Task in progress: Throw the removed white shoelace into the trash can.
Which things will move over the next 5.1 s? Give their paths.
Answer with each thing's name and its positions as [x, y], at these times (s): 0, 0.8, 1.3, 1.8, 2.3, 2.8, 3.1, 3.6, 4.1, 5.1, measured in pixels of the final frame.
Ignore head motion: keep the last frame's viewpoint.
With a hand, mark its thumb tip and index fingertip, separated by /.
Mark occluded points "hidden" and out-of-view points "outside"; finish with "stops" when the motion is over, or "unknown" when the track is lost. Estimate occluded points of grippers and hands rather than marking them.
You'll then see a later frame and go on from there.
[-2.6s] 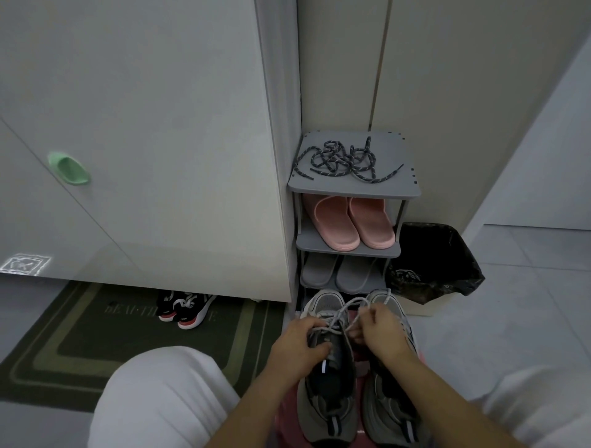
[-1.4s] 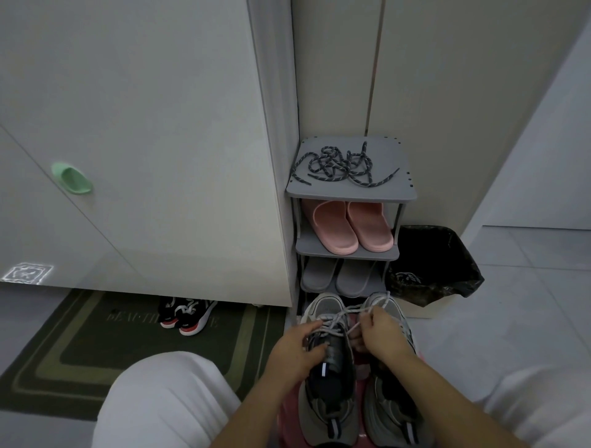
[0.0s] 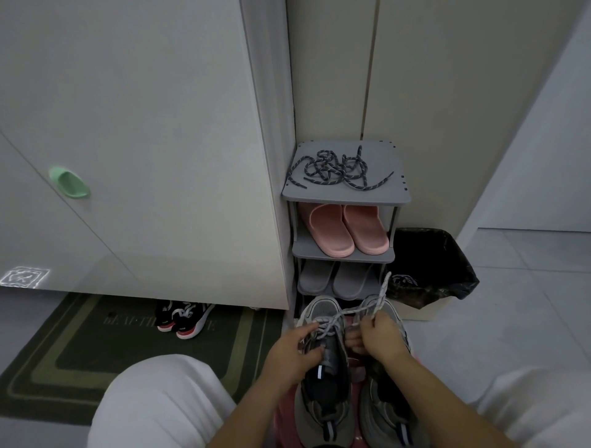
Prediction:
white shoelace: [336, 321] [324, 326] [332, 322] [331, 321] [327, 323] [322, 319] [320, 319] [323, 322] stops
gray and black sneaker: [325, 377] [324, 374] [325, 375] [325, 375] [324, 375] [316, 368] [315, 368] [317, 373] stops
left hand: [322, 346]/[317, 320] [307, 323]/[305, 332] [317, 328]/[308, 338] [312, 328]/[306, 337] [312, 328]/[302, 338] [290, 319]/[293, 324] [307, 321]/[301, 329] [308, 323]/[299, 335] [310, 327]/[304, 340] [296, 313]/[297, 305]
right hand: [364, 317]/[364, 328] [337, 346]/[347, 333] [327, 356]/[358, 358] [327, 356]/[355, 360] [325, 357]/[347, 355] [323, 366]/[335, 329] [322, 343]/[340, 347] [335, 352]/[352, 362] [338, 353]/[355, 363] [341, 352]/[356, 364]

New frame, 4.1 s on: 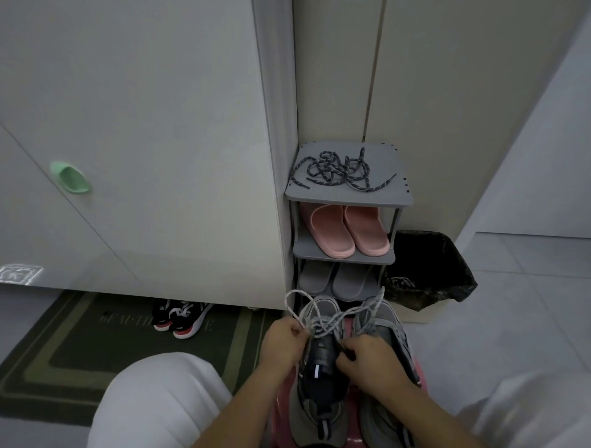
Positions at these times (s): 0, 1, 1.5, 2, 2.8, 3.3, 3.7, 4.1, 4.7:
left hand: [310, 328]/[305, 340] [298, 313]/[298, 305] [275, 306]/[281, 313] [287, 314]/[292, 319] [286, 314]/[295, 317] [305, 328]/[313, 323] [303, 330]/[310, 323] [307, 325]/[311, 327] [285, 324]/[284, 336]

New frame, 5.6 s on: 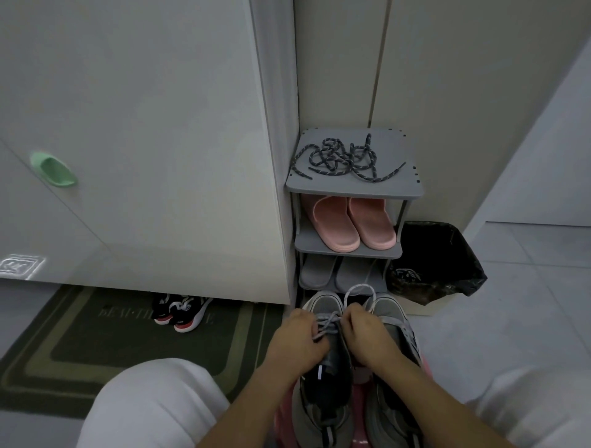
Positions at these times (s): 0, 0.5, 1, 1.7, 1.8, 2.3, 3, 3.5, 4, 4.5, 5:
left hand: [323, 335]/[313, 337] [328, 341]/[324, 325] stops
right hand: [342, 314]/[347, 322] [346, 321]/[350, 328] [345, 319]/[352, 330] [341, 328]/[349, 339] [351, 315]/[354, 329] [357, 311]/[356, 323] [344, 319]/[350, 328] [338, 326]/[347, 334] [338, 328]/[352, 339] stops

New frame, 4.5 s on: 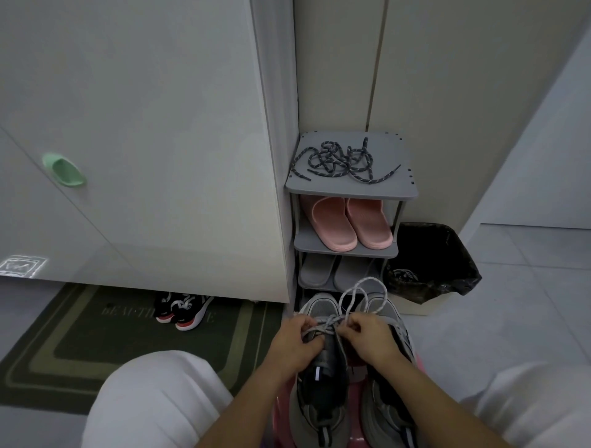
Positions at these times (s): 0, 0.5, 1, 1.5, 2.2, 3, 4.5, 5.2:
white shoelace: [338, 318] [338, 317] [337, 317] [336, 318] [336, 319] [334, 318] [326, 325] [327, 329]
left hand: [324, 332]/[319, 322] [324, 331]/[317, 320] [324, 333]/[318, 319] [324, 331]/[319, 319] [324, 332]/[317, 317] [320, 332]/[317, 321] [313, 319]/[309, 326] [312, 321]/[309, 330]
right hand: [336, 325]/[348, 334] [336, 326]/[347, 334] [336, 325]/[349, 334] [337, 323]/[349, 334] [350, 315]/[357, 326] [344, 326]/[351, 335] [341, 321]/[339, 318] [324, 339]/[340, 326]

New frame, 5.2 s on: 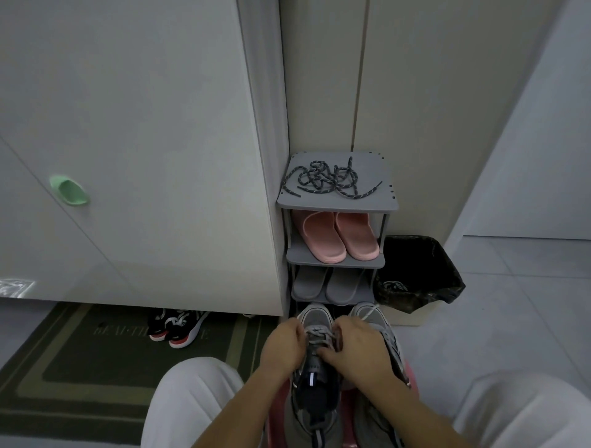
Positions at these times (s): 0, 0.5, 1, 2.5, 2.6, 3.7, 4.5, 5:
white shoelace: [319, 337] [322, 333] [320, 333] [308, 328] [306, 327] [316, 327] [314, 329] [311, 326]
left hand: [304, 330]/[301, 338] [310, 328]/[303, 334] [304, 331]/[301, 337] [271, 303]/[277, 310] [272, 296]/[276, 302] [304, 328]/[299, 342] [274, 315]/[281, 322] [279, 331]/[275, 322]
right hand: [316, 346]/[331, 333] [321, 357]/[339, 351] [318, 355]/[325, 352] [326, 354]/[330, 350] [326, 353]/[329, 350] [328, 354]/[331, 350] [329, 354]/[332, 351] [319, 349]/[339, 358]

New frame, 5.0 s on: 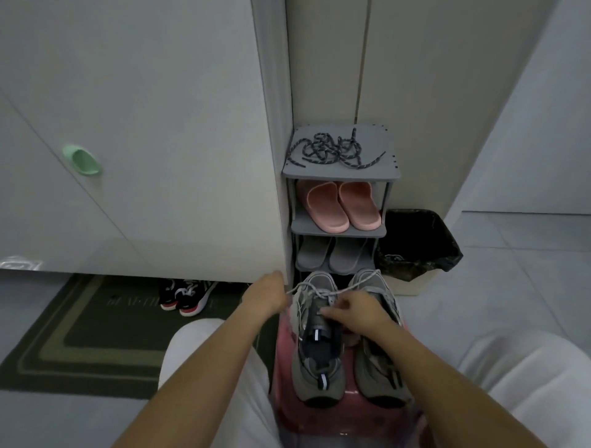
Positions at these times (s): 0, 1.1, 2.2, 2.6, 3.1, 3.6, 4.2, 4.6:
white shoelace: [316, 290] [317, 291] [318, 288] [320, 285] [331, 284] [318, 289] [315, 291] [321, 291]
left hand: [286, 294]/[281, 287] [323, 311]/[304, 284] [322, 313]/[303, 296] stops
right hand: [323, 308]/[342, 317] [322, 281]/[329, 282] [330, 294]/[333, 293] [330, 287]/[340, 292] [362, 251]/[360, 261] [334, 287]/[339, 293] [324, 279]/[344, 295] [335, 286]/[343, 294]

